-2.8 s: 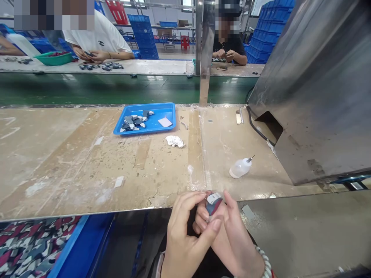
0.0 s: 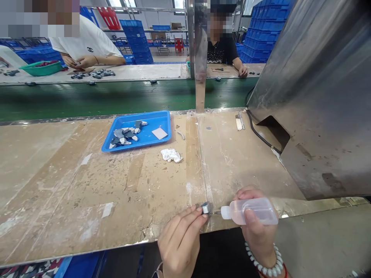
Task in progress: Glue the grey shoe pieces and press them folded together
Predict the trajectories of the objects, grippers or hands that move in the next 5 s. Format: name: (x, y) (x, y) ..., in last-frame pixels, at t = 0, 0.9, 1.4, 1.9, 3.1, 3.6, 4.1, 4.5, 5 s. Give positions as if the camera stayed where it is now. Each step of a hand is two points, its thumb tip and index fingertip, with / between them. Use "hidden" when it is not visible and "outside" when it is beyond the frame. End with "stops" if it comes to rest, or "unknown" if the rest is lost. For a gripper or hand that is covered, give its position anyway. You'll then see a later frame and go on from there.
clear plastic glue bottle with needle tip: (250, 212) (245, 213) (260, 211) (257, 210) (252, 198) (248, 202) (247, 204) (253, 203) (255, 199)
left hand: (199, 218)/(207, 218) (198, 218)/(207, 219) (199, 220)/(207, 222) (205, 215)/(210, 209) (200, 205)/(206, 212) (201, 204)/(206, 211) (200, 204)/(204, 210) (200, 204)/(202, 212) (207, 210)/(211, 202)
right hand: (242, 206)/(241, 202) (240, 212)/(236, 203) (256, 203)/(249, 198) (247, 205)/(244, 195) (240, 190)/(235, 188) (232, 195)/(232, 192) (232, 198)/(232, 194) (241, 196)/(248, 187) (261, 185)/(252, 190)

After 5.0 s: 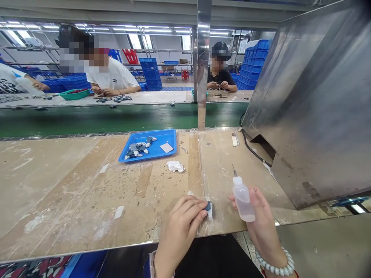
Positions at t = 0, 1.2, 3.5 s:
grey and white miniature shoe piece: (208, 208) (225, 272) outside
clear plastic glue bottle with needle tip: (243, 200) (242, 185) (242, 185)
left hand: (206, 213)/(209, 207) outside/(223, 264) outside
right hand: (250, 190)/(244, 197) (245, 260)/outside (241, 272)/outside

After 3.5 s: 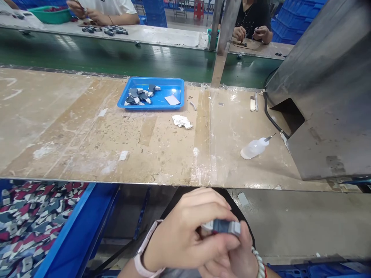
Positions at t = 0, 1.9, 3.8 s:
grey and white miniature shoe piece: (221, 227) (234, 229) (250, 180)
left hand: (244, 251)/(240, 229) (245, 240)/(249, 223) (258, 186)/(259, 184)
right hand: (244, 219)/(223, 256) (251, 239)/(218, 225) (264, 179)/(227, 179)

